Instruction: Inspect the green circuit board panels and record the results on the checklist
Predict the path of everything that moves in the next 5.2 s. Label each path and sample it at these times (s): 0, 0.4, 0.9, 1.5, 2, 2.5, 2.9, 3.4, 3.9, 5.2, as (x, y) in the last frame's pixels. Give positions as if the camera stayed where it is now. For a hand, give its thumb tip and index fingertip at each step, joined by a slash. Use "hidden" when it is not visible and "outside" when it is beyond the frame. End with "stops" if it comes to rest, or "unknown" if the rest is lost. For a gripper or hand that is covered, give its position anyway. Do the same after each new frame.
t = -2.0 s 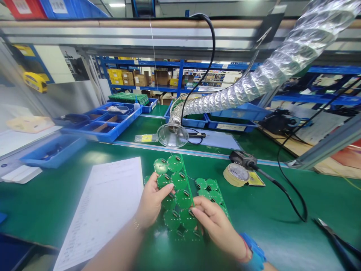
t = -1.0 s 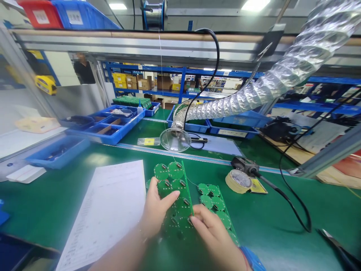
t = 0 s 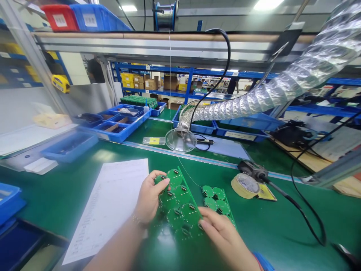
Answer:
green circuit board panel: (179, 202) (178, 203) (177, 204) (179, 202) (186, 198) (186, 198) (192, 199) (195, 198) (195, 197) (197, 200)
left hand: (169, 178)/(166, 176) (172, 181)/(165, 179) (174, 181)/(165, 179) (168, 181)/(166, 172) (164, 180)/(164, 165) (164, 180)/(163, 164) (179, 189)/(175, 169) (189, 198)/(189, 186) (190, 199)/(191, 184) (189, 202)/(191, 188)
right hand: (200, 220)/(193, 210) (198, 222)/(190, 213) (197, 227)/(188, 214) (203, 217)/(196, 205) (208, 213)/(200, 201) (208, 213)/(200, 201) (210, 208)/(201, 198) (212, 204)/(204, 194) (212, 203)/(204, 196) (215, 202)/(210, 204)

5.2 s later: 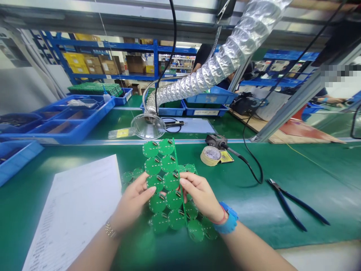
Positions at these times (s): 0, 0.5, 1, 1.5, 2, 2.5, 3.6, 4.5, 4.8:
green circuit board panel: (164, 183) (165, 183) (161, 180) (160, 179) (157, 175) (157, 163) (156, 164) (163, 156) (163, 157)
left hand: (156, 187)/(158, 173) (158, 190)/(160, 184) (155, 184)/(156, 171) (155, 184)/(155, 168) (151, 181)/(150, 167) (161, 185)/(158, 168) (161, 182)/(158, 172) (161, 190)/(151, 164) (161, 189)/(150, 164)
right hand: (180, 179)/(177, 182) (178, 181)/(180, 184) (181, 183)/(177, 180) (177, 181)/(177, 182) (177, 181)/(172, 182) (171, 190)/(168, 189) (165, 199)/(165, 187) (170, 193)/(168, 178) (169, 194)/(168, 178)

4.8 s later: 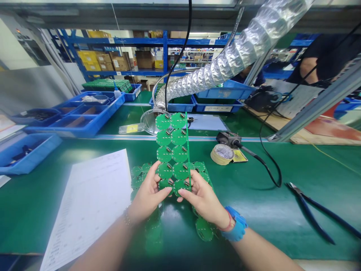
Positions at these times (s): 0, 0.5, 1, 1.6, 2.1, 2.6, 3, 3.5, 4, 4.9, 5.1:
green circuit board panel: (173, 154) (173, 155) (180, 148) (179, 149) (180, 154) (182, 153) (182, 154) (168, 167) (168, 168) (173, 161) (172, 162)
left hand: (171, 186)/(160, 160) (171, 186)/(160, 161) (156, 172)/(161, 171) (164, 178)/(166, 182) (165, 179)/(167, 180) (166, 181)/(169, 180) (165, 180)/(166, 182) (161, 176)/(162, 168) (163, 177)/(162, 170) (156, 174)/(157, 164) (158, 176)/(156, 166)
right hand: (179, 191)/(178, 175) (178, 192)/(177, 175) (185, 185)/(184, 169) (183, 187)/(181, 171) (194, 170)/(185, 164) (196, 172)/(188, 165) (195, 173)/(187, 165) (184, 184)/(175, 179) (184, 184)/(174, 178) (188, 179)/(179, 171) (187, 180)/(178, 174)

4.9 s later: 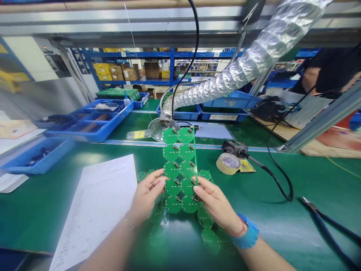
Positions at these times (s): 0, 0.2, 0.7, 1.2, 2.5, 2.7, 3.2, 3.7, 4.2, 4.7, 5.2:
green circuit board panel: (180, 169) (179, 169) (178, 170) (179, 172) (168, 183) (169, 182) (170, 181) (176, 187) (173, 190) (168, 196) (168, 195)
left hand: (163, 181)/(163, 170) (165, 183)/(163, 172) (164, 180)/(161, 171) (152, 171)/(157, 175) (160, 177)/(156, 169) (158, 174)/(157, 168) (157, 174)/(156, 169) (163, 178)/(163, 171) (152, 173)/(151, 164) (158, 175)/(153, 166) (158, 175)/(153, 166)
right hand: (195, 186)/(186, 179) (194, 188)/(185, 181) (193, 188)/(184, 181) (194, 189)/(185, 182) (184, 197)/(174, 192) (185, 196)/(175, 190) (187, 198)/(178, 193) (189, 194)/(184, 193) (187, 200)/(181, 197) (183, 206)/(179, 203) (183, 205)/(179, 205)

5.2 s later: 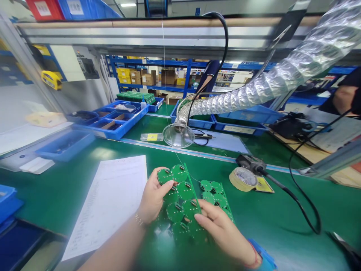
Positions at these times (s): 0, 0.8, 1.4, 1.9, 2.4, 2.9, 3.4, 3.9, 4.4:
green circuit board panel: (181, 202) (185, 200) (182, 210) (181, 212) (188, 201) (188, 196) (188, 197) (194, 191) (182, 172)
left hand: (174, 180)/(169, 170) (173, 182)/(169, 163) (170, 172)/(166, 173) (169, 173)/(166, 175) (177, 179)/(175, 167) (189, 193)/(177, 170) (189, 193)/(178, 170) (185, 189)/(180, 172) (179, 182)/(178, 177)
right hand: (196, 215)/(191, 214) (199, 208)/(188, 198) (195, 215)/(187, 212) (194, 216)/(186, 215) (203, 203)/(191, 192) (200, 204)/(191, 191) (200, 202)/(190, 189) (207, 195)/(198, 184) (202, 199)/(198, 209)

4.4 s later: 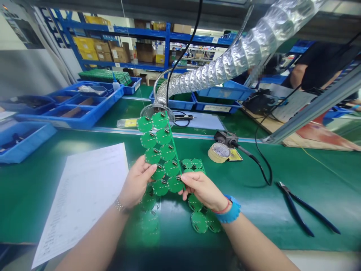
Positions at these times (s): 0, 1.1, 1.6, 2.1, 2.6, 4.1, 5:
green circuit board panel: (161, 154) (160, 155) (161, 157) (167, 152) (167, 153) (173, 148) (173, 151)
left hand: (158, 165)/(158, 160) (158, 164)/(157, 161) (159, 165)/(158, 160) (168, 172)/(168, 167) (169, 175)/(168, 171) (168, 174)/(167, 160) (164, 171)/(167, 161)
right hand: (181, 177)/(179, 186) (178, 178)/(179, 186) (181, 175)/(179, 181) (182, 173)/(179, 179) (181, 174)/(176, 180) (183, 174)/(177, 177) (187, 171)/(181, 174)

